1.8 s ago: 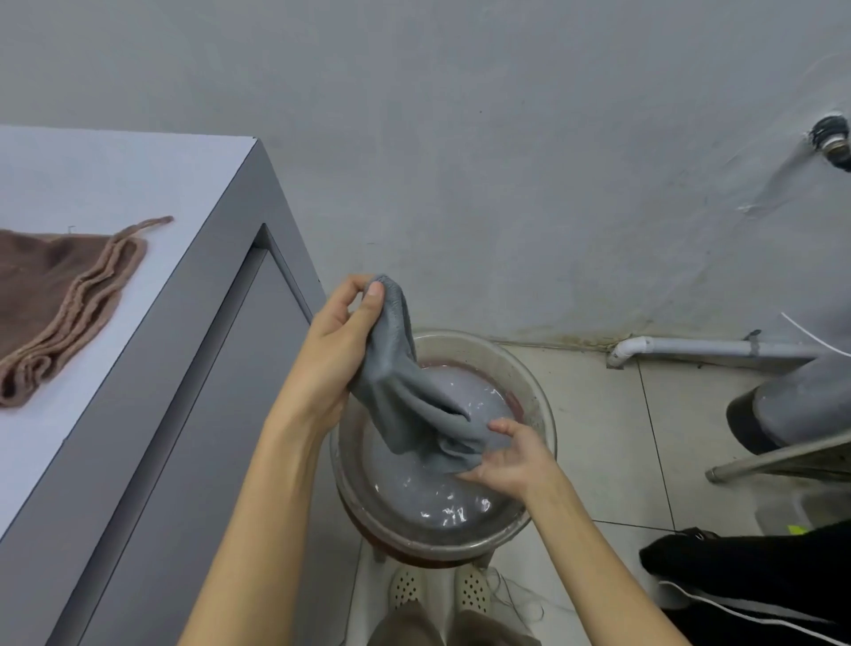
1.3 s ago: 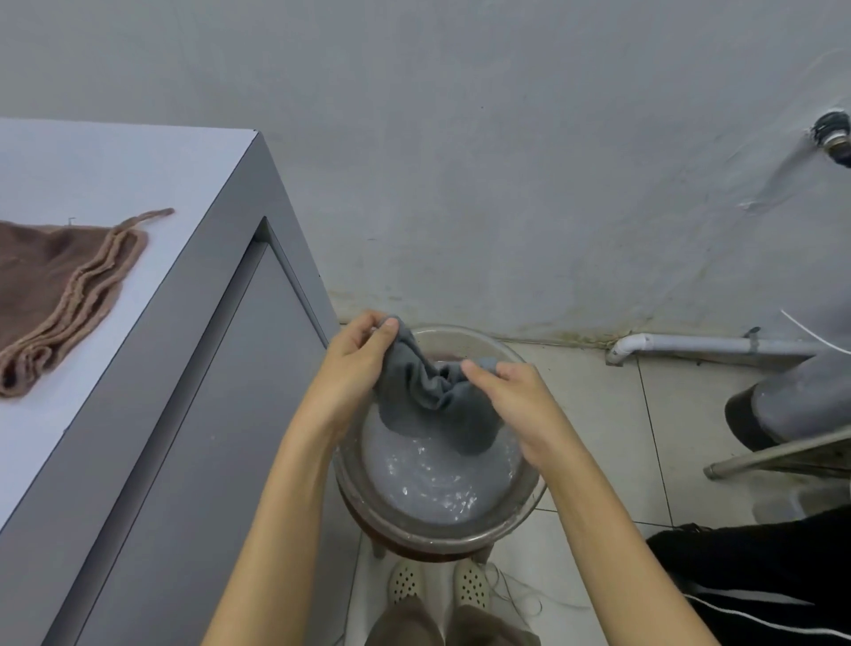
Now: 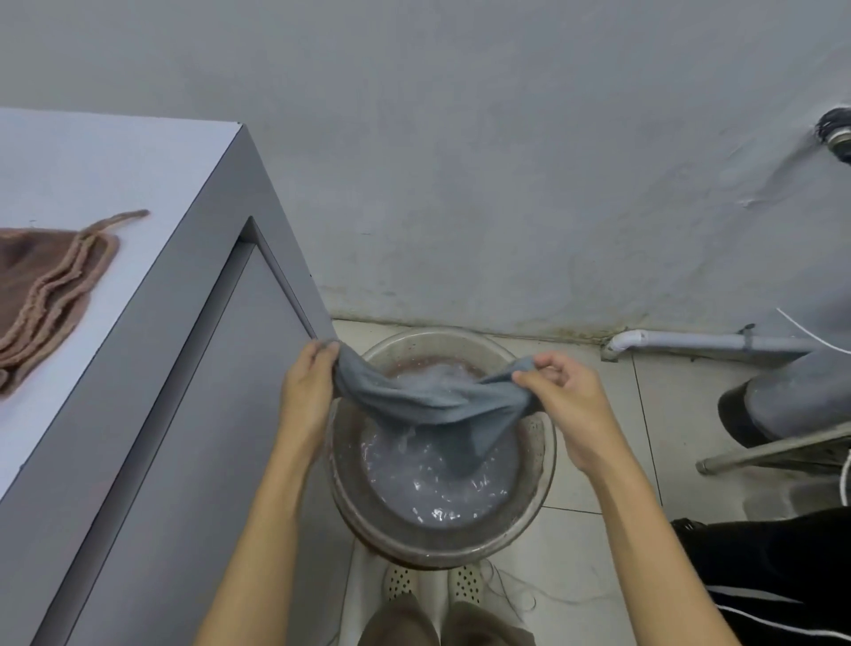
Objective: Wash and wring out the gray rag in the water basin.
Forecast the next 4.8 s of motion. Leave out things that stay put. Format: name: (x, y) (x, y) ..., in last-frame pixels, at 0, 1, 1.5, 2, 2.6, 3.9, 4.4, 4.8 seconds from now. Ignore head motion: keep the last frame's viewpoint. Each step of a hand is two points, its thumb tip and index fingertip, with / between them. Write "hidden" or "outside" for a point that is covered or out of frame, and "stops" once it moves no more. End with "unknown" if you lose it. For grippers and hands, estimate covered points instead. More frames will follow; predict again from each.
gray rag: (436, 410) (444, 401) (437, 417) (458, 391) (458, 384) (453, 354) (434, 435) (444, 412)
left hand: (334, 343)/(347, 343) (387, 416)/(403, 379) (378, 424)/(385, 413) (347, 336)/(377, 309) (350, 334)/(354, 322) (285, 291)/(285, 287) (348, 421)/(368, 420) (329, 385)/(359, 369)
right hand: (511, 374)/(514, 369) (490, 412)/(478, 368) (479, 452)/(475, 410) (521, 344)/(512, 337) (563, 350)/(556, 324) (614, 310)/(616, 291) (503, 433)/(502, 421) (524, 379)/(514, 369)

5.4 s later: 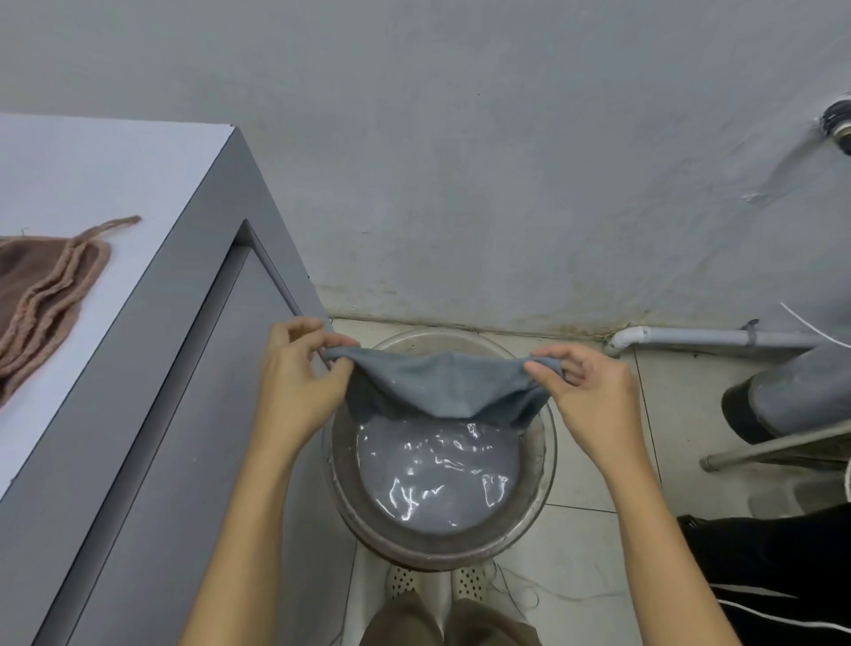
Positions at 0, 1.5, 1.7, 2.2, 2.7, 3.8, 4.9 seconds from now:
gray rag: (445, 388) (478, 387) (478, 393) (477, 390) (432, 376) (444, 391) (437, 403)
left hand: (344, 351)/(356, 341) (430, 395)/(432, 388) (452, 428)/(450, 419) (471, 370)/(472, 356) (393, 370)/(391, 363) (437, 386)/(434, 367) (466, 354)/(478, 336)
right hand: (526, 365)/(528, 353) (497, 336)/(490, 315) (485, 347)/(475, 341) (475, 340)/(463, 315) (472, 375)/(475, 364) (464, 348)/(406, 372) (403, 404)/(414, 397)

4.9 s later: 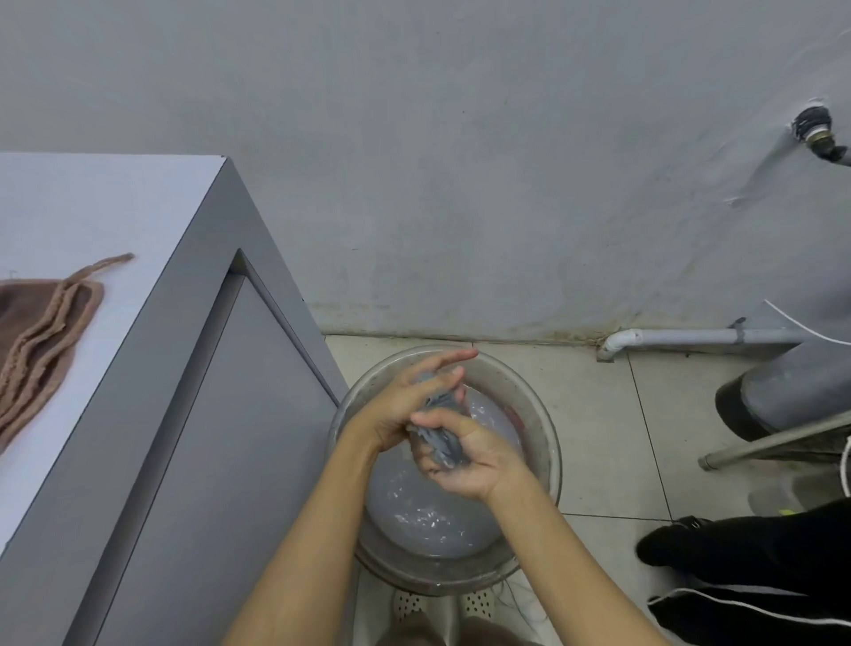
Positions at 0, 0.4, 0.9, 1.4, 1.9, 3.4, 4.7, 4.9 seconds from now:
gray rag: (440, 424) (446, 434) (448, 407) (444, 427) (442, 423) (454, 430) (466, 375) (468, 378)
left hand: (466, 372)/(477, 353) (466, 373)/(476, 355) (407, 319)/(472, 342) (472, 350)/(488, 341) (436, 365)/(455, 361) (433, 388)/(458, 371) (443, 342)/(440, 336) (436, 341)/(436, 360)
right hand: (406, 427)/(417, 418) (421, 444)/(425, 438) (424, 435)/(424, 427) (408, 430)/(430, 429) (416, 447)/(426, 440) (432, 450)/(432, 452) (484, 363)/(480, 356) (492, 361)/(481, 356)

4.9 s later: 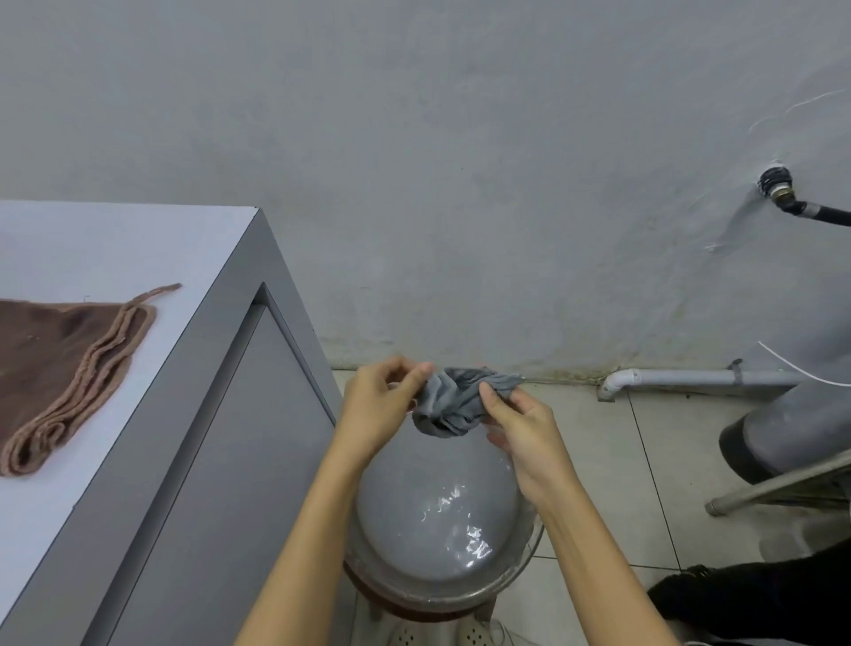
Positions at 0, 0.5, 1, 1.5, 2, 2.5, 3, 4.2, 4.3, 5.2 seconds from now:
gray rag: (457, 400) (455, 347) (459, 342) (464, 350) (424, 376) (465, 361) (480, 374) (451, 376) (451, 374) (441, 392)
left hand: (429, 365)/(429, 382) (423, 289)/(437, 313) (445, 283)/(454, 288) (445, 310)/(437, 322) (464, 268)/(482, 264) (393, 321)/(362, 329) (436, 376)/(457, 482) (328, 316)/(331, 329) (327, 311)/(330, 316) (352, 317)/(315, 306)
right hand: (480, 384)/(471, 381) (479, 367)/(491, 357) (460, 354)/(450, 342) (503, 324)/(484, 315) (459, 331)/(462, 302) (501, 297)/(482, 303) (520, 299)/(505, 305) (568, 320)/(558, 340) (571, 322)/(563, 333) (570, 336)/(580, 339)

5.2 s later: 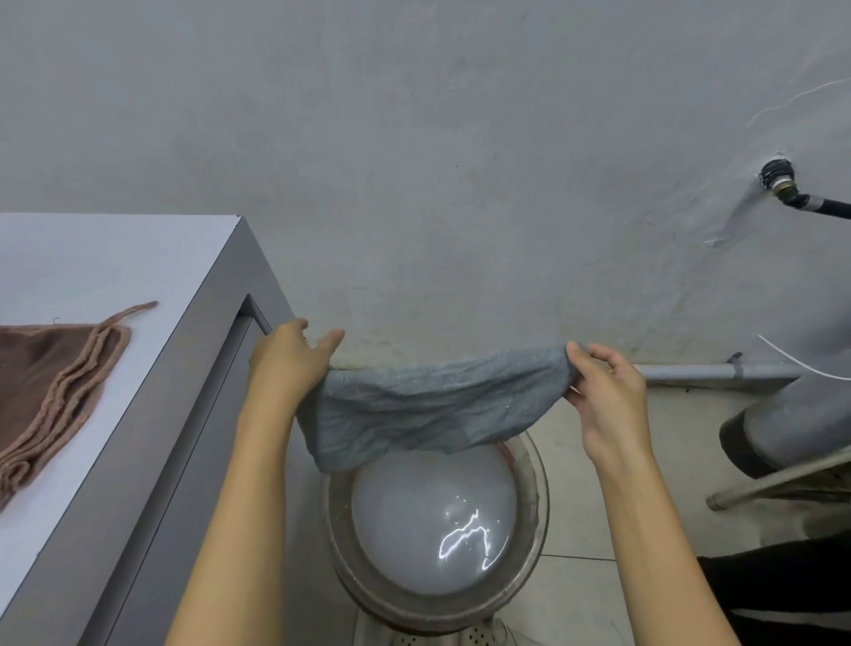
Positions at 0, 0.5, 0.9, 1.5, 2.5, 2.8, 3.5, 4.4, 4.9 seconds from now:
gray rag: (436, 404) (451, 377) (451, 365) (454, 355) (465, 367) (459, 340) (453, 357) stops
left hand: (343, 327)/(305, 315) (353, 375)/(356, 316) (309, 337)/(346, 316) (305, 324)/(331, 296) (322, 294)/(339, 290) (309, 286)/(332, 275) (319, 307)/(333, 314) (323, 308)/(337, 296) (330, 314)/(338, 278)
right hand: (569, 343)/(579, 347) (576, 338)/(579, 314) (564, 359)/(569, 329) (573, 343)/(585, 335) (611, 332)/(620, 326) (604, 335)/(612, 325) (586, 340)/(591, 334) (588, 335)/(589, 326) (588, 332)/(589, 315)

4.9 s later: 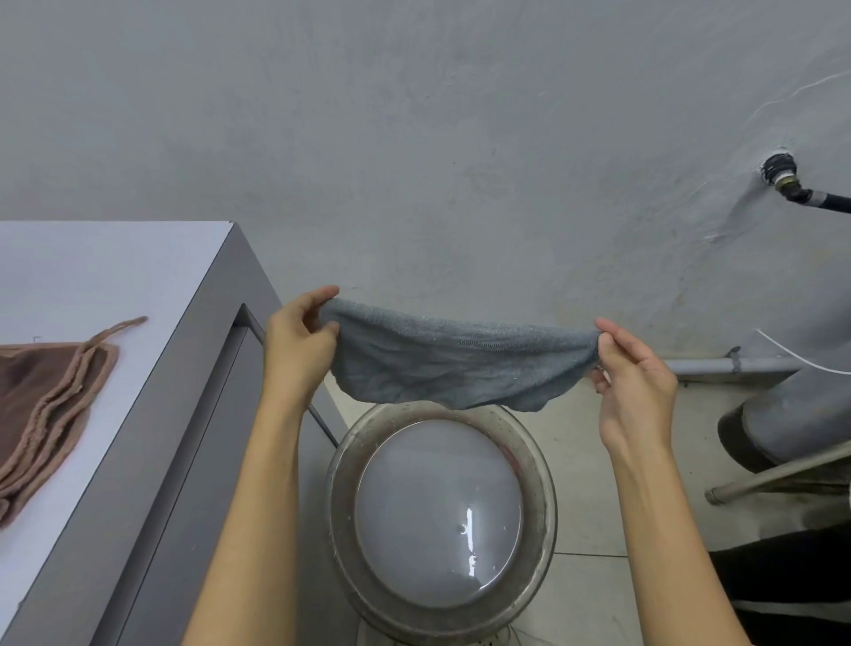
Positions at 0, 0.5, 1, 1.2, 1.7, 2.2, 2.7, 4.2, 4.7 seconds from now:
gray rag: (459, 362) (462, 349) (466, 368) (466, 378) (457, 411) (439, 371) (464, 403) (468, 420) (467, 422)
left hand: (329, 321)/(336, 284) (322, 293)/(333, 281) (330, 293)/(326, 275) (368, 300)/(396, 295) (486, 346)/(489, 329) (418, 304)/(433, 303) (404, 324)/(414, 306) (386, 325)/(392, 344) (438, 403)/(434, 361)
right hand: (596, 337)/(598, 319) (592, 327)/(598, 322) (592, 334)/(598, 332) (557, 328)/(570, 334) (491, 341)/(476, 331) (508, 377)/(510, 358) (493, 376)/(501, 342) (495, 421)/(498, 380) (514, 396)/(523, 334)

